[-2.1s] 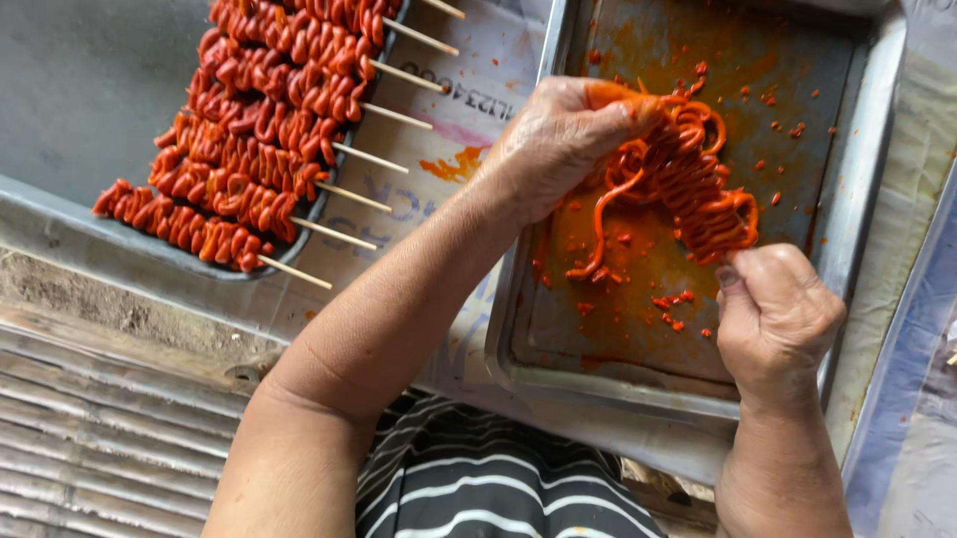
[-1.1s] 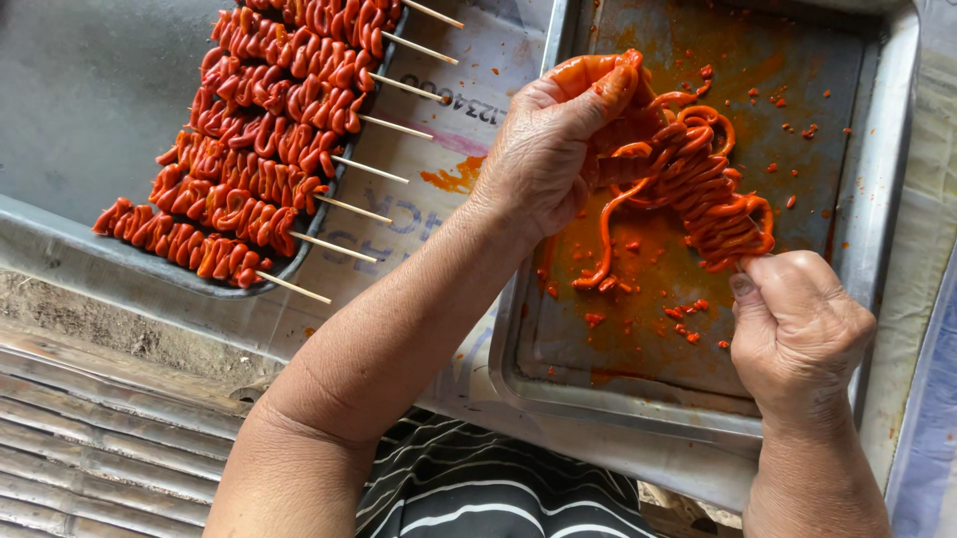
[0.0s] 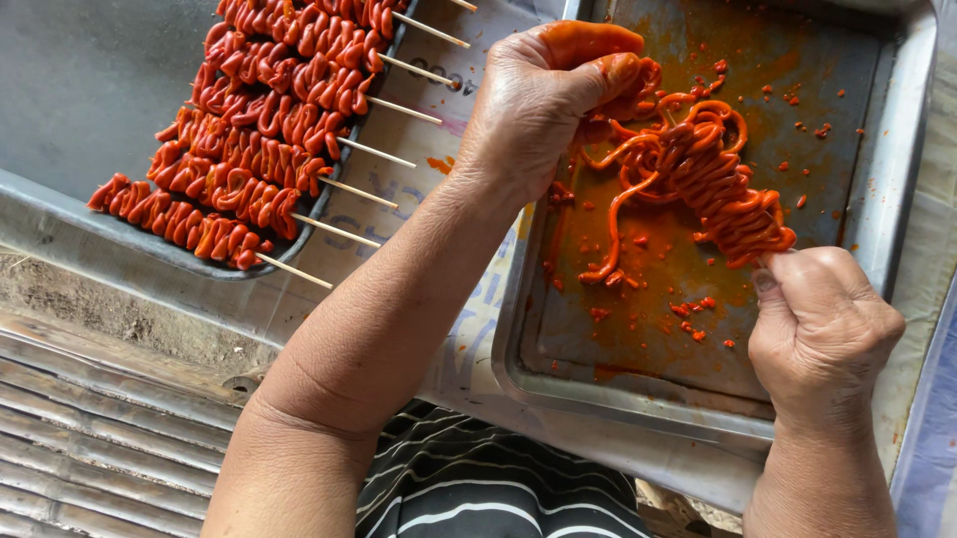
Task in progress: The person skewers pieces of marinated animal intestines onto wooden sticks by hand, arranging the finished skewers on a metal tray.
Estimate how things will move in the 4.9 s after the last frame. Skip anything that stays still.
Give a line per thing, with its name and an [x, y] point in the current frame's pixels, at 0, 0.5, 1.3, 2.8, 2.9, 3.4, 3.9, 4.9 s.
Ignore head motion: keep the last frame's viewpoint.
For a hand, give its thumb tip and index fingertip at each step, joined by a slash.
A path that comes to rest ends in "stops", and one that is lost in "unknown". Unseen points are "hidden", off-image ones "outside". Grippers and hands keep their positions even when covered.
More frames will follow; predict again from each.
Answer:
left hand: [631, 63]/[636, 40] [648, 70]/[649, 53] [641, 60]/[628, 99] [652, 86]/[666, 59] [646, 79]/[652, 59] [644, 67]/[640, 44] [655, 88]/[656, 55] [634, 55]/[649, 79]

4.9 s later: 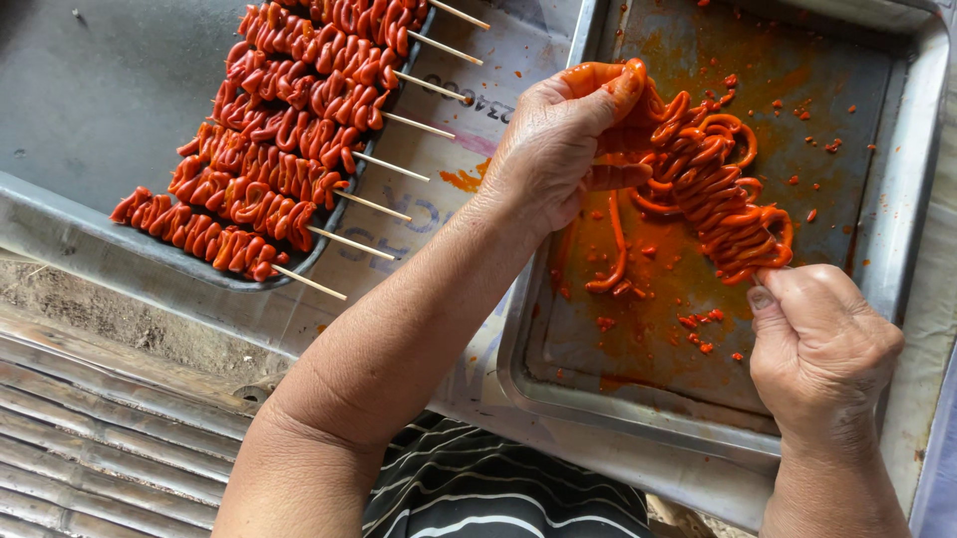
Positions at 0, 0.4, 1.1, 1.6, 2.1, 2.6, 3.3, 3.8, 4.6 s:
wooden skewer threaded with red marinated intestines: [715, 197] [714, 197] [726, 190] [711, 194] [708, 197] [720, 198] [736, 188] [718, 199] [722, 195]
left hand: [634, 71]/[649, 94] [639, 79]/[651, 92] [648, 93]/[659, 64] [640, 87]/[636, 59] [645, 105]/[649, 89] [673, 109]/[688, 109] [674, 101]/[661, 99] [642, 93]/[660, 96] [655, 108]/[669, 105]

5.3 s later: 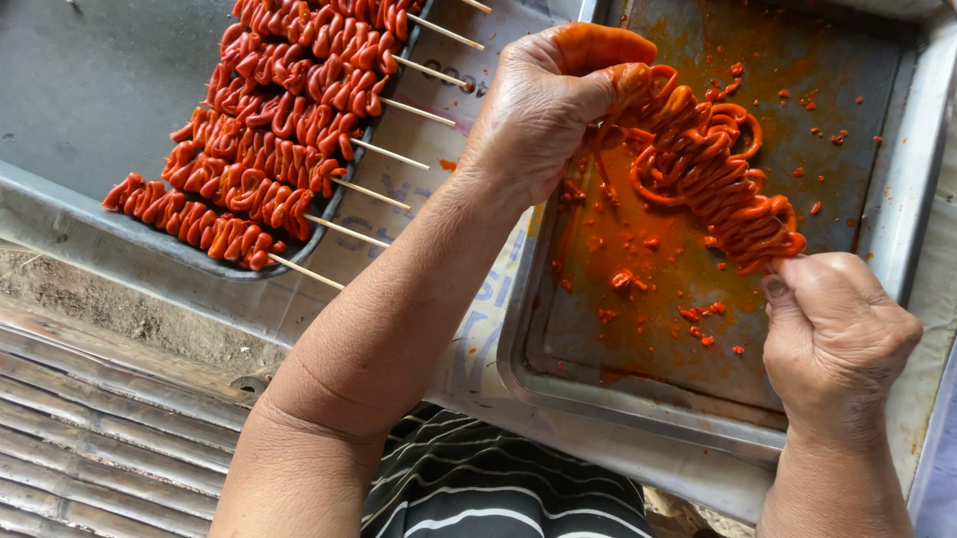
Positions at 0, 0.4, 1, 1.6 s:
wooden skewer threaded with red marinated intestines: [715, 176] [713, 180] [736, 173] [731, 172]
left hand: [641, 73]/[648, 48] [648, 85]/[649, 64] [658, 85]/[674, 90] [655, 110]/[663, 111]

